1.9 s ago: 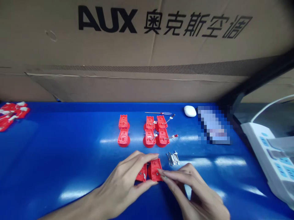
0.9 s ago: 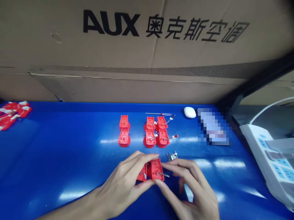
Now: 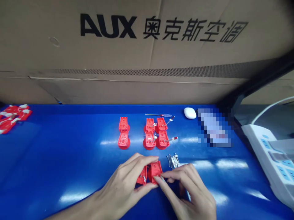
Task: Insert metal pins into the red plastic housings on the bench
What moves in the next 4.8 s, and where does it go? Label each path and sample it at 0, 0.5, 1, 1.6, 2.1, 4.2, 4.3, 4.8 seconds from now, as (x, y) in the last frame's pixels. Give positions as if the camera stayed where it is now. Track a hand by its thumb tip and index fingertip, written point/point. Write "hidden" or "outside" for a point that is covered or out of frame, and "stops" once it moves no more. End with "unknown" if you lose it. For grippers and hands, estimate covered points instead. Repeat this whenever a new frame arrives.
red plastic housing: (156, 171) (154, 166) (152, 164) (151, 164) (152, 164) (154, 158) (154, 158) (147, 152)
red plastic housing: (142, 175) (140, 170) (139, 166) (138, 166) (138, 166) hidden hidden (139, 157)
thin metal pin: (159, 176) (160, 174) (158, 170) (156, 170) hidden (160, 156) (160, 156) (175, 149)
left hand: (155, 185)/(159, 160) (152, 178)/(156, 155) (148, 173)/(151, 151) (149, 176)/(150, 153) (151, 176)/(150, 152) (145, 168)/(154, 153) (143, 165)/(151, 150) (145, 162)/(143, 141)
right hand: (161, 179)/(163, 178) (163, 174)/(155, 173) (153, 174)/(158, 170) (158, 170)/(153, 171) (159, 172)/(151, 172) (169, 161)/(162, 154) (172, 160)/(164, 152) (181, 154)/(176, 145)

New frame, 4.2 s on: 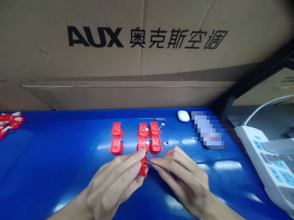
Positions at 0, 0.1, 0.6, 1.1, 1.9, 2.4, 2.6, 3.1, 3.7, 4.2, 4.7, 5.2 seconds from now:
red plastic housing: (144, 165) (143, 165) (136, 159) (146, 172) stops
red plastic housing: hidden hidden (125, 166) (128, 173) (128, 171) (128, 171) (126, 172) (130, 176) stops
thin metal pin: (150, 163) (150, 163) (165, 155) (162, 157) (179, 148) (187, 161) (169, 181) (151, 176) (171, 187) (154, 200) (151, 196) (158, 179)
left hand: (137, 175)/(142, 161) (135, 172)/(139, 157) (135, 170)/(129, 150) (144, 177)/(154, 174) (149, 184)/(153, 170) (140, 195)/(145, 167) (135, 190)/(143, 165) (139, 189)/(145, 161) (147, 197)/(149, 167) (153, 204)/(157, 199) (149, 192)/(148, 193) (143, 185)/(148, 164)
right hand: (159, 168)/(150, 162) (162, 166)/(152, 160) (172, 160)/(164, 152) (169, 156)/(162, 153) (180, 155)/(170, 144) (177, 164)/(181, 163) (162, 190)/(164, 183) (150, 184)/(148, 180) (168, 206)/(161, 182) outside/(151, 194) (153, 210)/(147, 189) (160, 191)/(154, 171)

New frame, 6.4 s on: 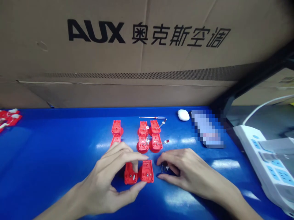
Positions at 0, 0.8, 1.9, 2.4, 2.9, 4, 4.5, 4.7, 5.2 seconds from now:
thin metal pin: (134, 177) (134, 177) (134, 177) (134, 177) (134, 177) (140, 183) (164, 161) (161, 158) (160, 168)
left hand: (139, 178)/(147, 161) (144, 187)/(152, 166) (142, 180)/(151, 161) (141, 184)/(148, 158) (134, 180)/(147, 158) (136, 183)/(149, 158) (136, 186)/(150, 158) stops
right hand: (161, 177)/(160, 168) (152, 183)/(148, 174) (162, 160)/(163, 167) (163, 158)/(161, 160) (155, 180)/(149, 173) (144, 186)/(138, 184) (168, 161)/(164, 159) (167, 159)/(162, 156) (163, 163)/(164, 164)

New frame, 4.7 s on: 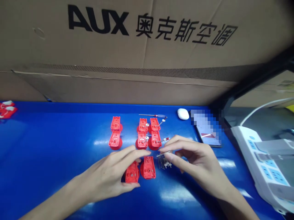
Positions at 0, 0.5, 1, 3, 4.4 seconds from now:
thin metal pin: (161, 155) (158, 165) hidden hidden hidden
right hand: (166, 156)/(161, 153) (162, 160)/(162, 161) (164, 153)/(164, 160) (169, 164)/(170, 167) unknown

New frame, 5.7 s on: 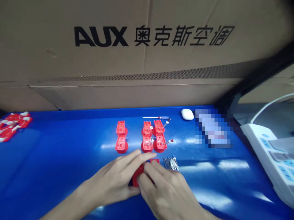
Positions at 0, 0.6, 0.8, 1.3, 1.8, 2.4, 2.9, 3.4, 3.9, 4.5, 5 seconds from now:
left hand: (139, 183)/(155, 156) (142, 189)/(154, 156) (141, 193)/(155, 158) (144, 192)/(154, 161) (155, 193)/(158, 178) (156, 183)/(154, 181) (149, 168)/(151, 175) (152, 175)/(156, 184) (145, 167)/(155, 159) (144, 166)/(153, 158) (142, 190)/(147, 163)
right hand: (148, 179)/(145, 189) (165, 169)/(159, 170) (176, 154)/(170, 150) (169, 167)/(163, 165) (165, 174)/(158, 169) (155, 172)/(152, 171) (156, 173)/(153, 167) (158, 175)/(150, 168) (172, 167)/(171, 165) (171, 169)/(170, 166) (172, 160)/(173, 164)

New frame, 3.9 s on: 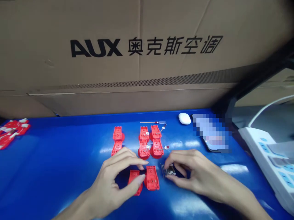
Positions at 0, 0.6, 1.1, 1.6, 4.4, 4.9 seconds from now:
red plastic housing: (152, 178) (152, 178) (152, 178) (152, 178) (129, 150) (128, 150)
red plastic housing: (135, 182) (135, 182) (135, 183) (133, 179) (130, 133) (130, 133)
left hand: (141, 175)/(150, 167) (140, 174)/(148, 165) (139, 199)/(143, 170) (137, 186)/(139, 170) (117, 156)/(115, 154) (116, 156)/(115, 154)
right hand: (170, 174)/(168, 173) (169, 176)/(168, 173) (169, 168)/(170, 171) (161, 186)/(157, 167) (143, 159)/(133, 150) (140, 158)/(132, 152)

